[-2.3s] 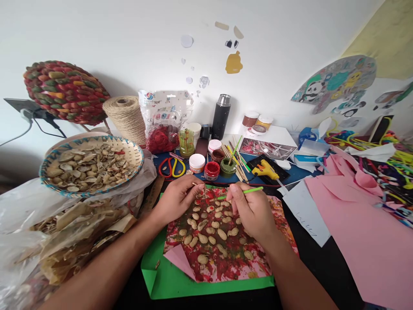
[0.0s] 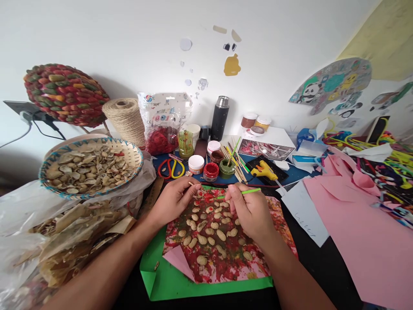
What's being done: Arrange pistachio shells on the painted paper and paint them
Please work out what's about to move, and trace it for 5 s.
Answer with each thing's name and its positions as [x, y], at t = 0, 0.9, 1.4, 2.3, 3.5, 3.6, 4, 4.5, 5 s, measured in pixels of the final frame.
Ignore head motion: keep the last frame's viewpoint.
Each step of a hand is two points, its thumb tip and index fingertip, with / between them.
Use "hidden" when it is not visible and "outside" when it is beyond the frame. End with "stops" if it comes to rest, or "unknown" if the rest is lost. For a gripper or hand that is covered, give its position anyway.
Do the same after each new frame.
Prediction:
green paintbrush: [239, 194] [231, 197] [232, 197] [230, 199] [225, 200] [227, 198] [230, 199] [225, 202] [233, 201]
left hand: [201, 185]/[200, 192] [198, 184]/[195, 194] [194, 178]/[193, 187] [191, 179]/[189, 188] [191, 178]/[189, 188] [192, 178]/[189, 189] [192, 177]/[188, 188] [193, 180]/[191, 189] [191, 178]/[187, 189]
right hand: [230, 184]/[227, 202] [222, 189]/[217, 203] [222, 189]/[219, 203] [221, 192]/[217, 207] [216, 192]/[213, 207] [219, 189]/[215, 205] [220, 190]/[217, 205] [216, 196]/[212, 211] [222, 195]/[215, 209]

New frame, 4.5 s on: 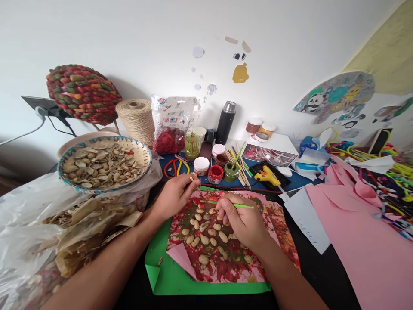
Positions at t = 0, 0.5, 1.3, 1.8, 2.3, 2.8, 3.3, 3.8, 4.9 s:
green paintbrush: [231, 204] [239, 203] [236, 201] [237, 200] [243, 199] [242, 198] [236, 200] stops
left hand: [200, 181]/[196, 190] [198, 179]/[193, 190] [199, 181]/[193, 192] [202, 185]/[199, 194] [202, 185]/[199, 195] [194, 174]/[193, 184] [193, 174]/[192, 184] [200, 180]/[196, 190] [199, 179]/[196, 189]
right hand: [223, 198]/[217, 212] [228, 197]/[221, 210] [227, 193]/[222, 209] [229, 192]/[224, 208] [235, 190]/[229, 206] [235, 190]/[228, 204] [227, 192]/[221, 205] stops

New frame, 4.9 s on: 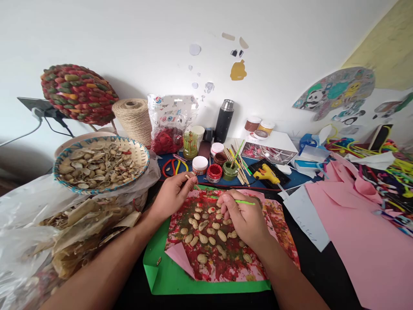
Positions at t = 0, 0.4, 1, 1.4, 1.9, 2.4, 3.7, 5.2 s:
right hand: [225, 193]/[220, 206] [223, 195]/[218, 210] [225, 193]/[221, 207] [218, 198]/[212, 206] [219, 197]/[213, 207] [229, 192]/[222, 205] [232, 191]/[225, 206] [227, 196]/[223, 213]

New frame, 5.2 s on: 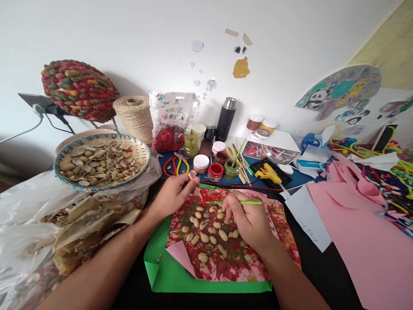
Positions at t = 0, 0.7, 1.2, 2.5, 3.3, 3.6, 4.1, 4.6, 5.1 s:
thin wooden stick: [193, 182] [193, 182] [192, 182] [193, 183] [193, 182] [193, 182] [193, 183] [193, 194] [195, 193]

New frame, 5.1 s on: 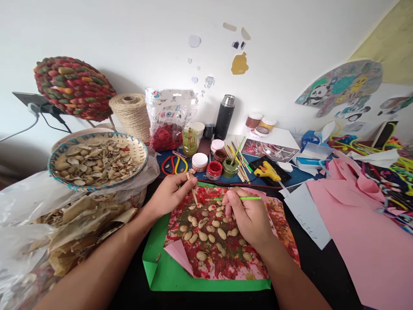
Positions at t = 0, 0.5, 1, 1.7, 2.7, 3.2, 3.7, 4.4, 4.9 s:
thin wooden stick: [193, 192] [194, 191] [193, 191] [194, 191] [192, 187] [191, 183] stops
left hand: [198, 179]/[192, 192] [198, 179]/[191, 191] [198, 180]/[191, 191] [198, 179]/[191, 191] [196, 174]/[190, 188] [197, 176]/[190, 189] [196, 175]/[191, 188] [198, 178]/[193, 190] [194, 173]/[185, 186]
right hand: [229, 190]/[223, 206] [228, 193]/[222, 209] [227, 195]/[222, 211] [227, 195]/[222, 212] [226, 197]/[220, 214] [227, 194]/[221, 209] stops

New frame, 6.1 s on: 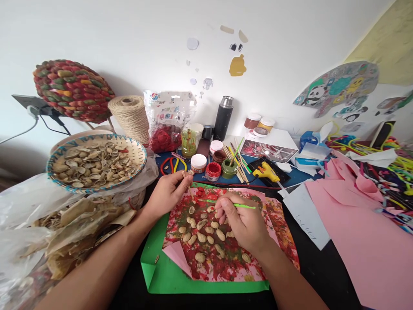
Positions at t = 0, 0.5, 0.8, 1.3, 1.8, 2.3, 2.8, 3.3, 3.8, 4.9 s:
green paintbrush: [231, 204] [229, 206] [229, 205] [230, 205] [230, 205] [231, 204] [229, 208] [226, 209] stops
right hand: [223, 197]/[216, 212] [221, 199]/[216, 216] [221, 198]/[216, 214] [222, 198]/[217, 214] [222, 197]/[216, 211] [224, 197]/[216, 210] [220, 200]/[215, 216] [217, 203]/[212, 218] stops

